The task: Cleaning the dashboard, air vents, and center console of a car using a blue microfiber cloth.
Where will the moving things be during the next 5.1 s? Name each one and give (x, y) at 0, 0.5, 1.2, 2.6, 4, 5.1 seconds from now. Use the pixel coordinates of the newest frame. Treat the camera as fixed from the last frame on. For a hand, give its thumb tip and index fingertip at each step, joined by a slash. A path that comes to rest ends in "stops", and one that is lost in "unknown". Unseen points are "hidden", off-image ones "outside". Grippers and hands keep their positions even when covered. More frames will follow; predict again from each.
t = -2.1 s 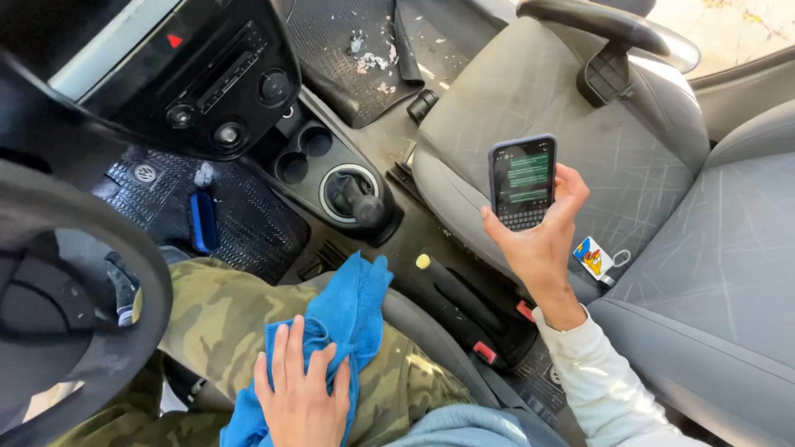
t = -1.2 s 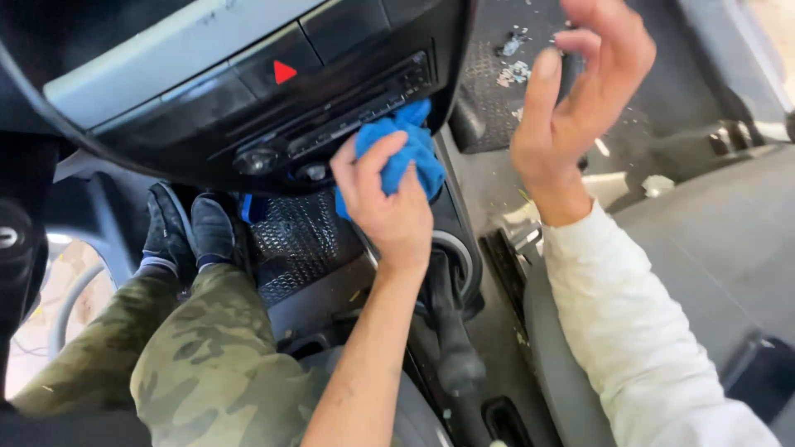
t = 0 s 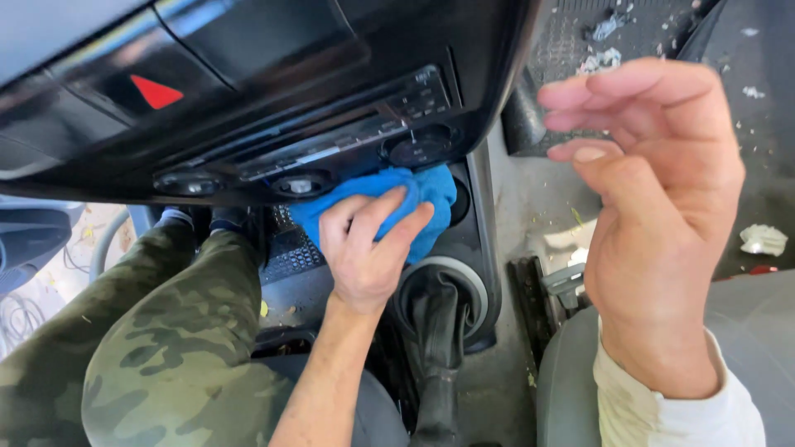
blue microfiber cloth: (391, 205) (393, 195) (478, 152) (387, 152) (424, 193) (424, 211)
left hand: (419, 220)/(432, 200) (430, 201)/(448, 178) (474, 165)/(498, 145) (450, 163)/(479, 147) (388, 169)/(416, 139) (415, 202)/(417, 184)
right hand: (596, 154)/(610, 92) (628, 155)/(631, 113) (660, 169)/(668, 120) (642, 189)/(644, 136) (633, 193)/(628, 156) (573, 205)/(567, 208)

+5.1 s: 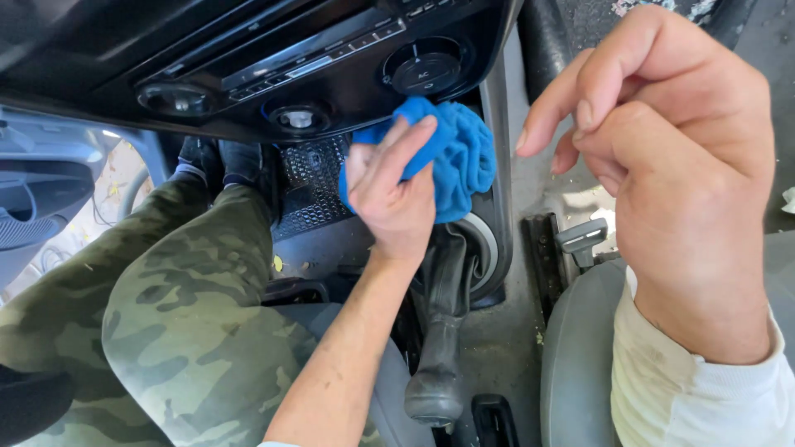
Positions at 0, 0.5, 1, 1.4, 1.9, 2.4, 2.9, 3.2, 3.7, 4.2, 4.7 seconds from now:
blue microfiber cloth: (437, 155) (428, 156) (436, 142) (427, 144) (441, 159) (429, 160) (421, 145) (423, 155) (425, 151) (438, 158) (401, 143)
left hand: (429, 147)/(430, 124) (382, 132)/(410, 108) (418, 132)/(417, 84) (419, 147)/(392, 101) (428, 154)/(427, 116) (383, 166)/(419, 111) (439, 148)/(478, 95) (422, 160)/(467, 106) (433, 152)/(472, 97) (391, 164)/(420, 107) (468, 141)/(499, 71)
right hand: (602, 127)/(595, 128) (611, 127)/(609, 123) (607, 132)/(597, 124) (604, 128)/(587, 121) (617, 140)/(616, 111) (632, 130)/(623, 121) (601, 140)/(591, 125) (619, 147)/(610, 139) (621, 141)/(610, 146) (642, 131)/(632, 125) (624, 119)/(615, 109)

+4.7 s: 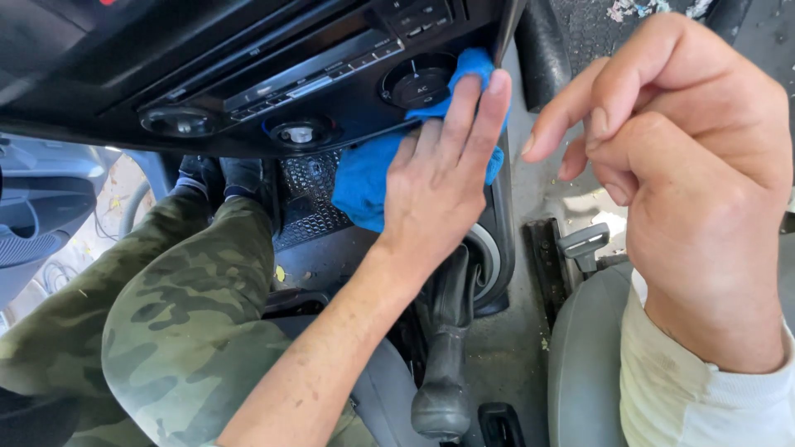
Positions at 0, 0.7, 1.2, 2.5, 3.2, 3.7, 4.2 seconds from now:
blue microfiber cloth: (397, 155) (397, 177) (419, 169) (408, 174) (383, 179) (393, 162) (344, 184)
left hand: (464, 150)/(492, 81) (333, 189)/(327, 123) (407, 168)/(358, 123) (376, 200)/(349, 146) (447, 162)/(451, 110) (430, 170)/(433, 117) (294, 188)/(254, 141)
right hand: (619, 130)/(609, 121) (602, 138)/(596, 121) (585, 157)/(575, 130) (584, 145)/(584, 160) (577, 161)/(573, 160) (578, 159)/(566, 143) (571, 164)/(554, 160)

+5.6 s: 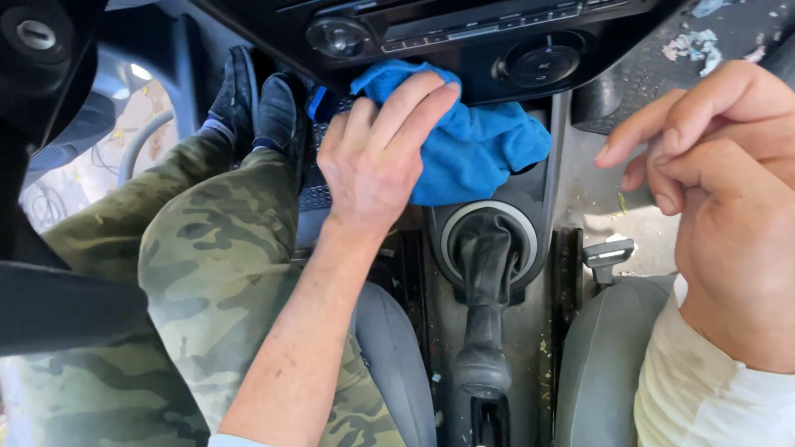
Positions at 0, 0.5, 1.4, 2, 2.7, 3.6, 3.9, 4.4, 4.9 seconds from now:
blue microfiber cloth: (457, 139) (461, 136) (449, 139) (458, 141) (494, 123) (462, 143) stops
left hand: (417, 116)/(453, 83) (387, 101)/(393, 60) (379, 110)/(382, 78) (384, 96)/(416, 66) (485, 114)/(492, 99) (413, 127)/(401, 127) (396, 117)/(378, 97) (401, 105)/(388, 104) (397, 98)/(385, 112)
right hand: (681, 164)/(680, 150) (690, 152)/(686, 140) (693, 160)/(695, 148) (678, 164)/(677, 168) (691, 154)/(691, 139) (684, 152)/(683, 137) (678, 157)/(676, 147) (671, 154)/(666, 143) (676, 156)/(669, 136)

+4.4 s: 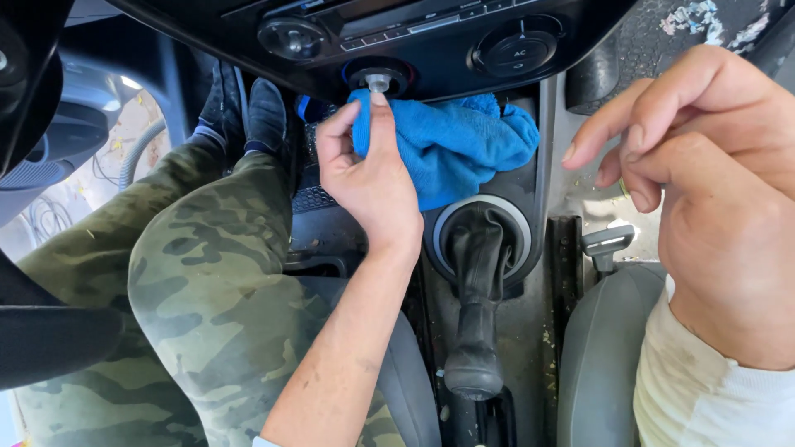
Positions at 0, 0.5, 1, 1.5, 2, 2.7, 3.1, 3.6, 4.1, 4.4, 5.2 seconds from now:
blue microfiber cloth: (447, 143) (444, 138) (448, 135) (451, 142) (442, 112) (435, 129) (469, 119) (441, 142) (481, 125) (420, 139) (423, 137)
left hand: (375, 105)/(362, 103) (368, 98)/(358, 113) (374, 93)/(371, 107) (409, 114)/(380, 95) (356, 83)/(382, 68) (341, 74)/(335, 81) (452, 79)/(472, 47) (382, 103)/(406, 78) (460, 81)/(482, 78) (319, 94)/(303, 108) (331, 86)/(306, 108)
right hand: (652, 148)/(644, 136) (657, 149)/(648, 130) (650, 152)/(642, 134) (660, 146)/(646, 134) (655, 157)/(645, 137) (660, 157)/(651, 139) (661, 165)/(652, 154) (666, 163)/(657, 144) (662, 167)/(659, 154) (657, 172)/(649, 144) (659, 161)/(646, 150)

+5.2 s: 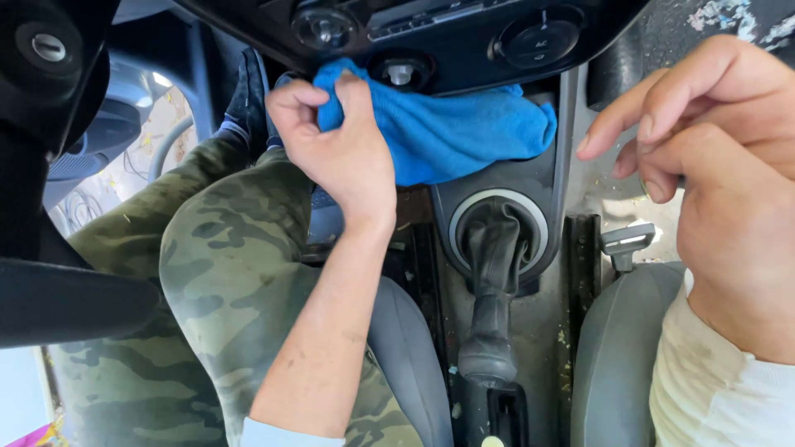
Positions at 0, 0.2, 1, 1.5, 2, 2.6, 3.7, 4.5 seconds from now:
blue microfiber cloth: (437, 127) (466, 130) (482, 145) (657, 9) outside hidden (548, 105) (580, 121)
left hand: (350, 77)/(325, 98) (392, 92)/(380, 110) (557, 186)/(560, 173) (484, 264)/(526, 240) (481, 198)/(500, 175) (610, 233)/(636, 229) (535, 159)/(513, 133) (484, 145)/(482, 119)
right hand: (671, 146)/(657, 134) (677, 130)/(669, 129) (575, 124)/(542, 150) (534, 52)/(596, 3) outside unknown

